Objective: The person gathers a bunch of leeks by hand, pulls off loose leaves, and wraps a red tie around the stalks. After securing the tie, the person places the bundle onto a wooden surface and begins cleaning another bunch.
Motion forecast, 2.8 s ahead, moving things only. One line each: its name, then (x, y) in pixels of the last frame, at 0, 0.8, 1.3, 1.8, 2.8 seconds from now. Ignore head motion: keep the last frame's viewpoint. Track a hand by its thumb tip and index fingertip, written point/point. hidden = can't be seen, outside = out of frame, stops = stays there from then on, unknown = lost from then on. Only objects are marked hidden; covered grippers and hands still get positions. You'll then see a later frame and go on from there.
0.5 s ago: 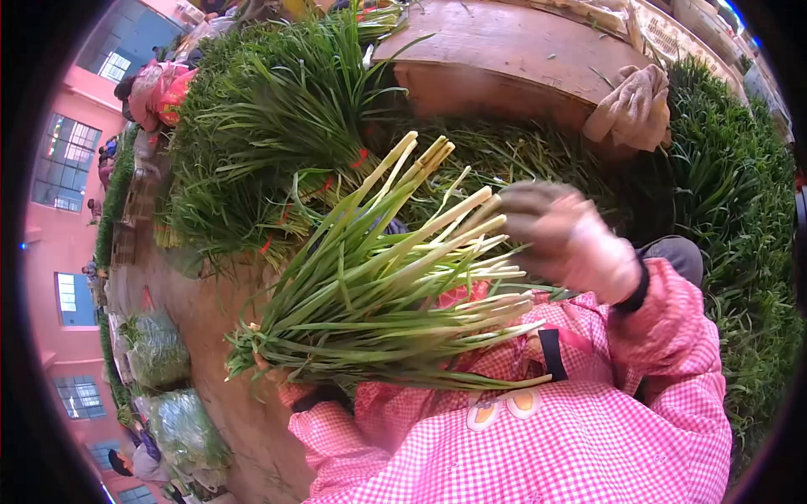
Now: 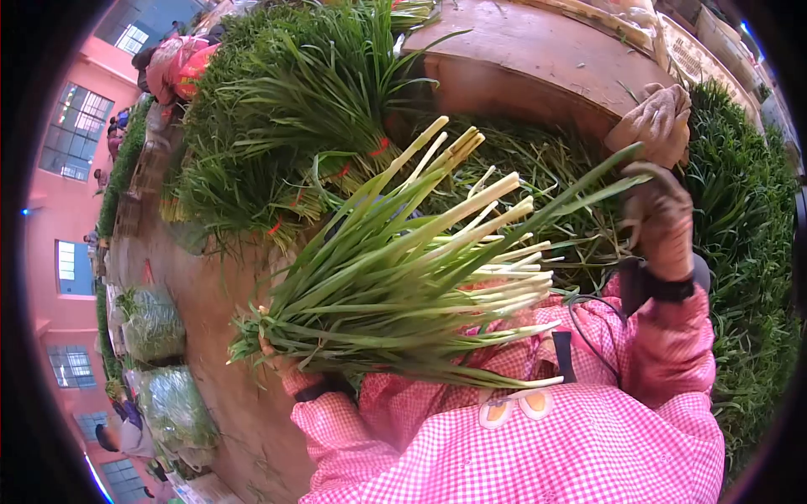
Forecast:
bunch of green leeks: (385, 277) (358, 277) (371, 282) (324, 284) (315, 306)
loose leek leaf: (561, 208) (393, 365) hidden hidden hidden
left hand: (266, 330)/(272, 313) (238, 329)/(240, 307) (245, 330)/(248, 310) (222, 343)/(221, 322) (215, 353)/(210, 338)
right hand: (635, 187)/(625, 175) (460, 369)/(447, 356) (637, 214)/(634, 196) (354, 323)/(349, 299) (357, 329)/(376, 312)

